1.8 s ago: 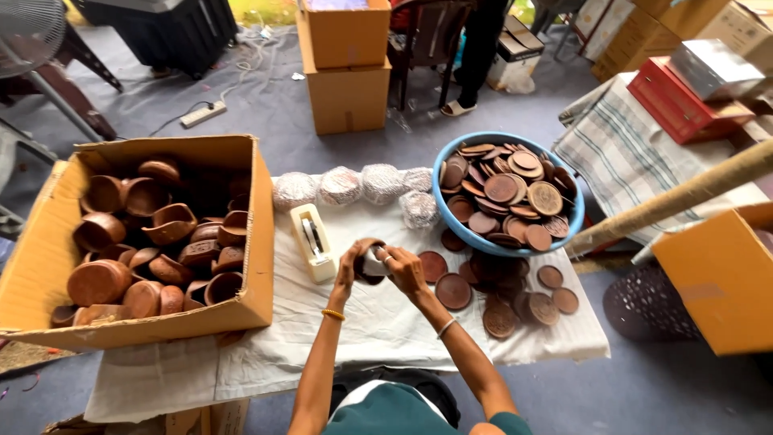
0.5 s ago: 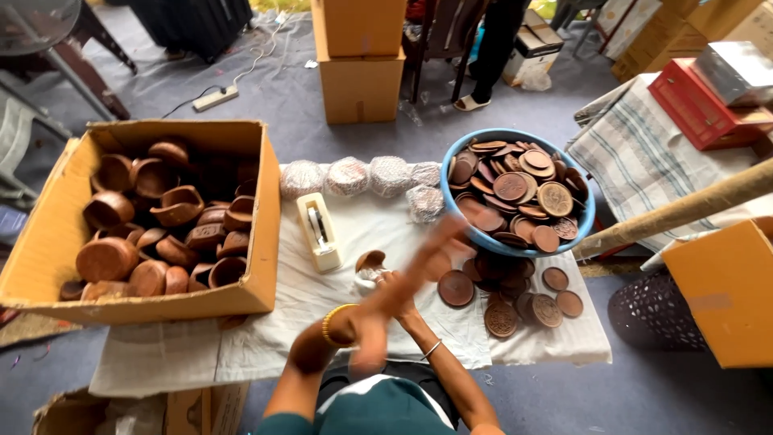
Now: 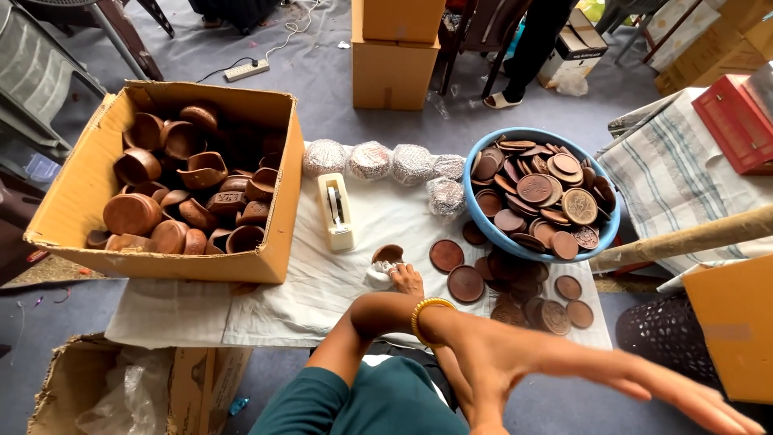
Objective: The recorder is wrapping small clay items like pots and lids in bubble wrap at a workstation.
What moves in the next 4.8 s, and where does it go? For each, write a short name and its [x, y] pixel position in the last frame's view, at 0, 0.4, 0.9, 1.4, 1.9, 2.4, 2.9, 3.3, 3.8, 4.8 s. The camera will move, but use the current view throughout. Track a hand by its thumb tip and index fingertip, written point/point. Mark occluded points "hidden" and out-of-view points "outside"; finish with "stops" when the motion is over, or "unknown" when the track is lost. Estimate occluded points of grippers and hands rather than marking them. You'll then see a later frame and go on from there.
brown bowl-shaped coaster holder: [386, 257] [385, 259] [388, 259] [389, 257] [383, 238] [393, 247] [399, 244] [396, 245] [398, 250] [389, 251]
white wiping cloth: [382, 274] [376, 275] [378, 275] [383, 272] [381, 260] [393, 242] [391, 240] [401, 241] stops
left hand: outside/[684, 412] [390, 422]/outside outside/[501, 428] [373, 256]/[365, 246] [354, 219]/[397, 223] [381, 225]/[404, 226] [384, 222]/[408, 227] [387, 225]/[398, 220] [389, 225]/[412, 230] [376, 227]/[397, 229]
right hand: [391, 278]/[387, 272] [392, 279]/[386, 271] [395, 279]/[388, 269] [398, 278]/[392, 266] [391, 267]/[392, 253] [403, 242]/[405, 233] [396, 251]/[393, 239] [403, 233]/[406, 226] [397, 259]/[395, 243] [397, 262]/[400, 249]

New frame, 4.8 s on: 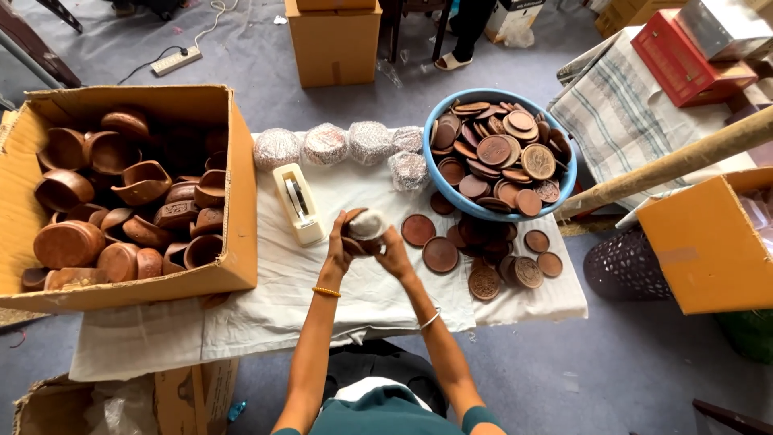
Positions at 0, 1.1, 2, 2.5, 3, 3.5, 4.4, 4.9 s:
white wiping cloth: [367, 226] [407, 217] [381, 237] [366, 234] [364, 232] [363, 232] [371, 238] [374, 234]
left hand: [341, 212]/[363, 211] [326, 210]/[344, 209] [359, 217]/[365, 208] [353, 211]/[366, 210] [348, 210]/[365, 213] [348, 210]/[363, 212] [356, 214]/[359, 215] [354, 213]/[365, 217]
right hand: [368, 244]/[369, 230] [408, 230]/[418, 217] [374, 230]/[382, 223] [373, 233]/[372, 220] [364, 230]/[366, 219] [358, 235]/[360, 226] [365, 237]/[371, 232] [364, 238]/[361, 233]

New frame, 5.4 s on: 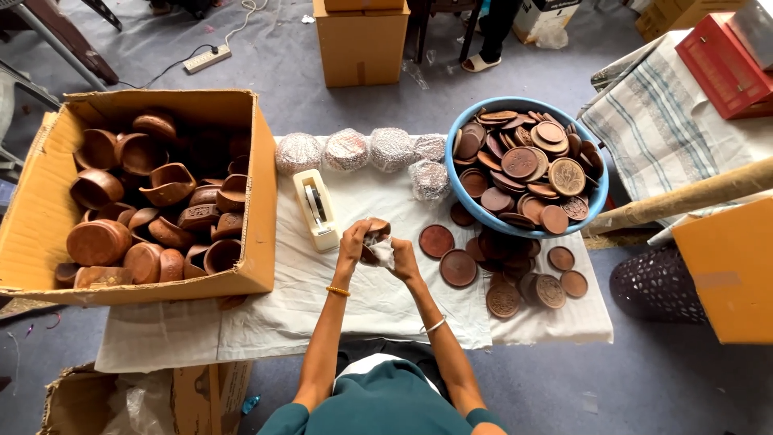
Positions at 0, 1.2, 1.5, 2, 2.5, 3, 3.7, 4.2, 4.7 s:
brown bowl-shaped coaster holder: [374, 240] [371, 252] [355, 259] [356, 272] [371, 276] [370, 263] [369, 244] [365, 239] [368, 230]
white wiping cloth: [382, 250] [388, 241] [406, 233] [364, 262] [401, 266] [373, 244] [385, 228] [378, 242] [378, 217]
left hand: [367, 221]/[376, 224] [365, 226]/[383, 231] [343, 237]/[363, 241] [352, 251]/[367, 249] [360, 262]/[366, 263] [356, 260]/[360, 247] [373, 239]/[376, 235] [366, 230]/[369, 225] [372, 227]/[373, 225]
right hand: [379, 249]/[381, 239] [384, 245]/[382, 240] [396, 237]/[394, 238] [347, 282]/[364, 269] [393, 254]/[395, 255] [351, 269]/[354, 254] [366, 237]/[381, 217] [385, 221]/[389, 204] [379, 211]/[378, 203]

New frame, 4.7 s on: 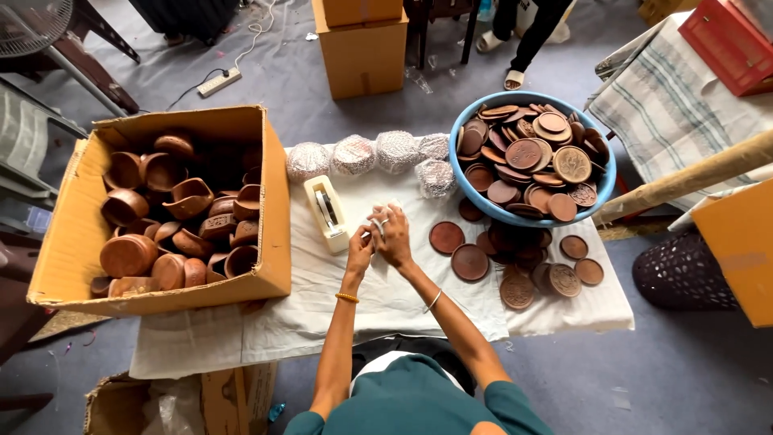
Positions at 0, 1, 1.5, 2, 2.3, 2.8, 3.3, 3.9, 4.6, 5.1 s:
brown bowl-shaped coaster holder: [372, 236] [379, 237] [376, 247] [379, 242] [391, 245] [372, 248] [403, 240] [374, 250] [390, 243] [390, 243]
white wiping cloth: [379, 221] [396, 219] [399, 219] [396, 222] [396, 275] [386, 217] [392, 272] [409, 306] [444, 303] [448, 303]
left hand: [376, 232]/[377, 231] [372, 234]/[377, 230] [380, 239]/[381, 234] [381, 237]/[382, 237] [385, 244]/[387, 241] [373, 235]/[372, 231] [388, 247]/[391, 244] [374, 263]/[375, 262] [387, 283]/[360, 257] [395, 291]/[370, 261]
right hand: [380, 215]/[379, 208] [387, 222]/[395, 201] [376, 234]/[378, 219] [381, 236]/[379, 224] [410, 224]/[394, 223] [376, 236]/[379, 217] [421, 232]/[402, 226] [413, 270]/[405, 275] [460, 278]/[466, 278] [460, 281]/[466, 279]

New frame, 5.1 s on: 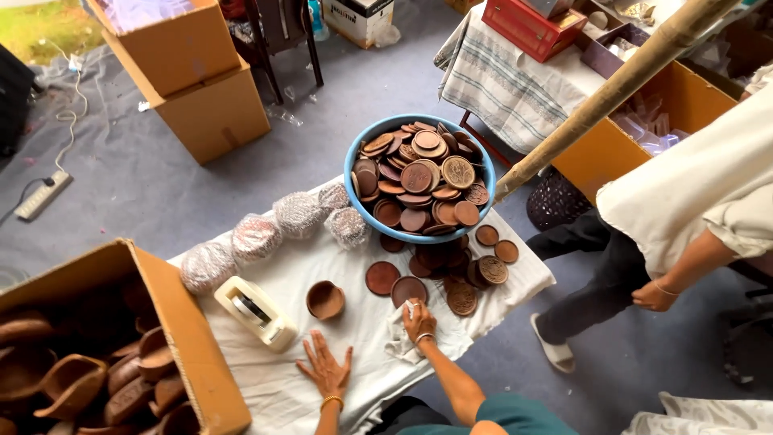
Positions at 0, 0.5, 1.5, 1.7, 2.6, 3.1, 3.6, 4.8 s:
white wiping cloth: [405, 331] [403, 335] [472, 296] [466, 290] [428, 289] [427, 294] [431, 298] [432, 301]
left hand: [352, 347]/[316, 331] [358, 354]/[321, 330] [355, 360]/[325, 339] [356, 361]/[325, 342] [350, 361]/[331, 341] [358, 352]/[345, 335] [401, 409]/[408, 406] [339, 363]/[335, 355]
right hand: [406, 306]/[410, 302] [403, 306]/[409, 300] [467, 273]/[494, 262] [459, 269]/[481, 255] [420, 271]/[432, 264] [430, 265]/[445, 267] [428, 269]/[442, 265] [426, 273]/[441, 266]

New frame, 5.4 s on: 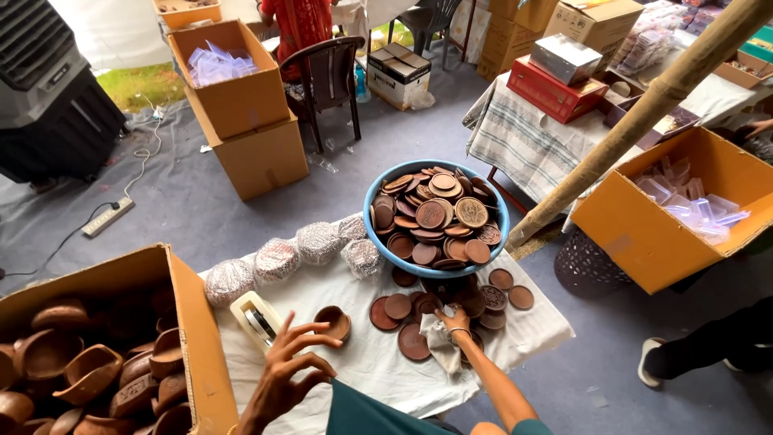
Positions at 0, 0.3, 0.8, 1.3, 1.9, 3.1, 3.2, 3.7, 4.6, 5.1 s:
white wiping cloth: [440, 340] [438, 339] [384, 350] [333, 356] [325, 347] [321, 358] [322, 375] [325, 352] [311, 362] [327, 413]
round brown coaster: hidden hidden [356, 328] [342, 337] [325, 349] [316, 355] [329, 350] [324, 368] [303, 357] [319, 357]
left hand: [337, 379]/[334, 370] [273, 334]/[273, 328] [319, 328]/[334, 314] [319, 346]/[344, 324] [307, 342]/[326, 325] [300, 351]/[314, 338] [305, 354]/[325, 341] [304, 349]/[324, 331] [289, 352]/[309, 331] [294, 357]/[319, 335]
right hand: [434, 309]/[449, 304] [433, 312]/[448, 305] [372, 324]/[379, 311] [326, 362]/[319, 335] [329, 350]/[326, 327] [328, 360]/[318, 345] [323, 371]/[314, 359] [321, 362]/[311, 348] [319, 374]/[308, 354] [304, 388]/[292, 372]

